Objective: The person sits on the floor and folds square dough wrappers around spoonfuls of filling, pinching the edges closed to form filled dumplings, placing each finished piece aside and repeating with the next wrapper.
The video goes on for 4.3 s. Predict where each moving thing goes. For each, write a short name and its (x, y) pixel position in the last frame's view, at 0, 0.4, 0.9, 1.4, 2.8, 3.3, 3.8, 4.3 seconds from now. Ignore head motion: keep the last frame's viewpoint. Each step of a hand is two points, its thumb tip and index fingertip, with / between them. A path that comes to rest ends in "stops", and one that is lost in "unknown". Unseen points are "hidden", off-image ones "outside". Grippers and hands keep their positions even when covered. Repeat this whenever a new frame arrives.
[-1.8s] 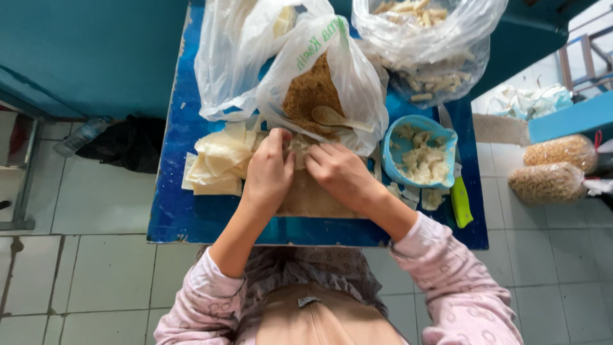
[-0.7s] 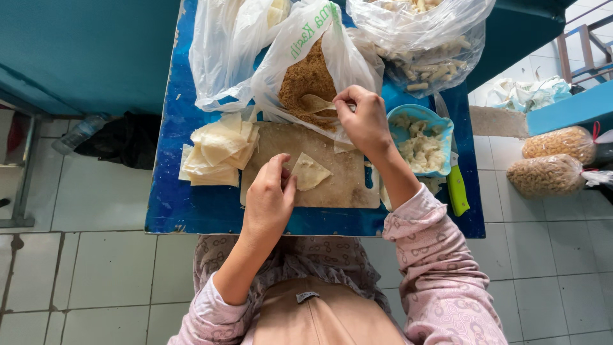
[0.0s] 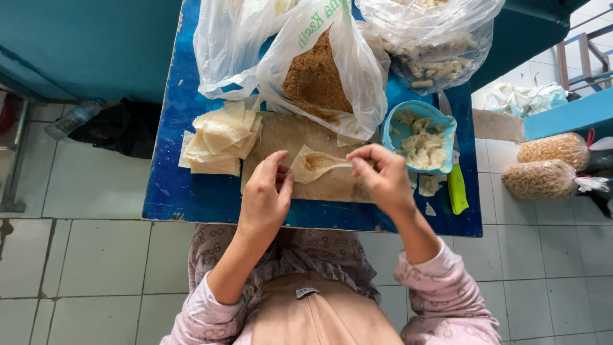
small translucent spoon: (328, 163) (320, 175) (322, 85) stops
left hand: (291, 176)/(285, 153) (294, 175)/(287, 151) (305, 172)/(302, 158) (305, 175)/(297, 166) (298, 178)/(297, 172) (299, 167)/(295, 163) (294, 195)/(296, 178) (289, 186)/(294, 155)
right hand: (355, 160)/(350, 158) (342, 199)/(336, 189) (332, 152)/(334, 138) (317, 168)/(320, 161) (315, 176)/(311, 169) (312, 168)/(312, 160) (311, 189)/(310, 178) (326, 195)/(310, 163)

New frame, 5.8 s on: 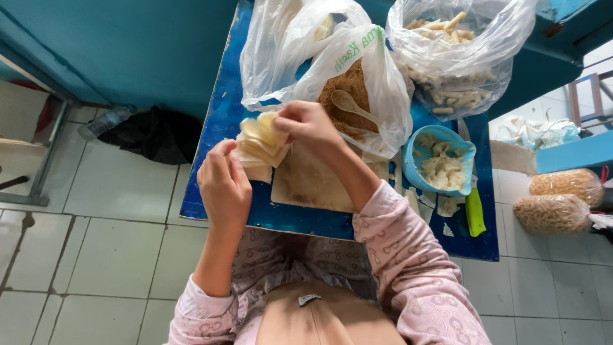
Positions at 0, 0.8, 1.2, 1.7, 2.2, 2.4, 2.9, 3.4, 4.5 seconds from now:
square dough wrapper: (271, 129) (338, 159) (351, 165) (350, 168) (341, 165) (338, 170) (337, 185) stops
square dough wrapper: hidden hidden hidden hidden hidden (302, 155) (323, 166) (342, 162) (312, 149)
left hand: (234, 156)/(232, 145) (316, 147)/(313, 137) (316, 142)/(318, 139) (318, 145)/(321, 145) (316, 141)/(312, 129) (307, 142)/(303, 128) (311, 151)/(306, 127) (308, 158)/(319, 153) (284, 148)/(285, 130)
right hand: (275, 122)/(275, 122) (339, 144)/(334, 141) (337, 153)/(340, 147) (346, 142)/(346, 131) (337, 151)/(346, 130) (338, 157)/(348, 139) (339, 155)/(341, 147) (341, 158)/(345, 153) (317, 150)/(323, 145)

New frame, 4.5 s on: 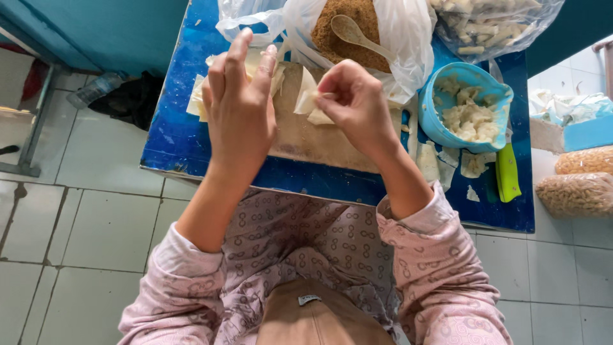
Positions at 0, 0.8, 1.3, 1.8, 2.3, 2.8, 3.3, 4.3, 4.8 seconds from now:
square dough wrapper: (307, 93) (336, 127) (330, 123) stops
speckled dough wrapper: (274, 79) (275, 115) stops
small bunch of dough wrappers: hidden hidden hidden (239, 72) (271, 76) (241, 97) (246, 106) (254, 130) (227, 134)
square dough wrapper: hidden hidden hidden hidden hidden hidden hidden (281, 111) (321, 115)
left hand: (271, 86)/(272, 62) (321, 130)/(319, 104) (305, 127)/(306, 107) (251, 112)/(245, 94) (274, 94)/(265, 74) (217, 103)/(223, 82) (235, 118)/(235, 91) (275, 128)/(256, 110) (243, 131)/(245, 111)
right hand: (314, 96)/(320, 89) (353, 123)/(355, 122) (348, 113)/(353, 108) (252, 61)/(255, 55) (293, 74)/(289, 72) (273, 69)/(274, 56) (252, 119)/(251, 108) (296, 115)/(294, 110) (343, 103)/(330, 103)

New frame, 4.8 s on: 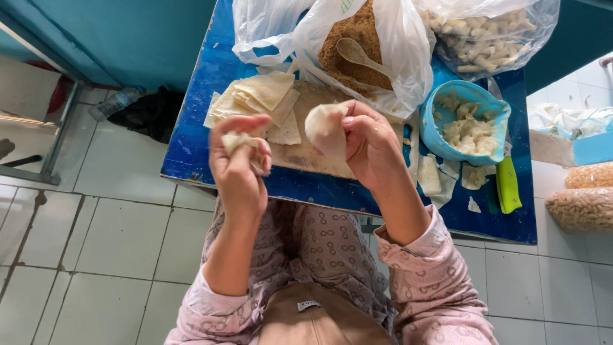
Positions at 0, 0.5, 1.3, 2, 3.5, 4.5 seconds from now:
small bunch of dough wrappers: (239, 146) (308, 181) (326, 155) (325, 155) (309, 179) (309, 164)
square dough wrapper: (327, 129) (340, 180) (339, 141) (342, 147) stops
left hand: (255, 144)/(257, 125) (325, 184)/(316, 171) (324, 158)/(325, 142) (321, 159)/(326, 145) (309, 162)/(322, 150) (322, 155)/(315, 152)
right hand: (348, 118)/(335, 118) (339, 175)/(335, 164) (346, 133)/(345, 124) (355, 152)/(359, 146) (336, 182)/(334, 167) (349, 155)/(354, 150)

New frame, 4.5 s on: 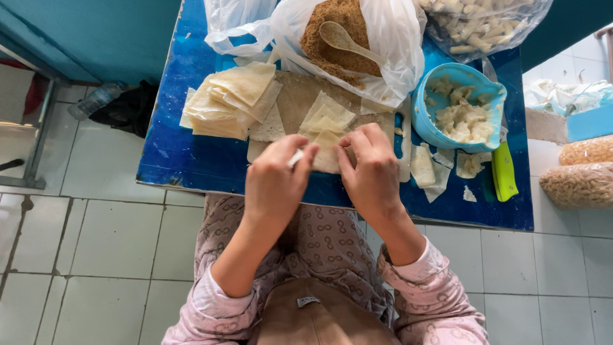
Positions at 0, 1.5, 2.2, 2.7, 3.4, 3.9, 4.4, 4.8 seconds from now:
small bunch of dough wrappers: (296, 158) (280, 178) (304, 200) (298, 187) (288, 168) (312, 165) (322, 184) (328, 218)
left hand: (309, 148)/(303, 144) (302, 174)/(308, 161) (323, 196)/(324, 180) (322, 161)/(322, 146) (278, 164)/(279, 116) (304, 171)/(300, 142) (314, 187)/(314, 162) (317, 207)/(316, 203)
right hand: (338, 146)/(343, 141) (349, 158)/(352, 150) (344, 188)/(349, 182) (337, 154)/(345, 147) (302, 187)/(311, 171) (320, 186)/(323, 179) (336, 186)/(338, 178) (339, 207)/(346, 175)

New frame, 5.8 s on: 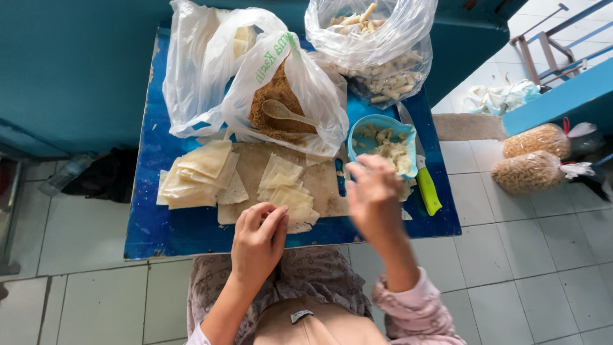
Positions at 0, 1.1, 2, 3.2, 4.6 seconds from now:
right hand: (348, 186)/(350, 170) (340, 212)/(300, 197) (323, 196)/(286, 186) (330, 161)/(284, 161) (321, 153)/(284, 143)

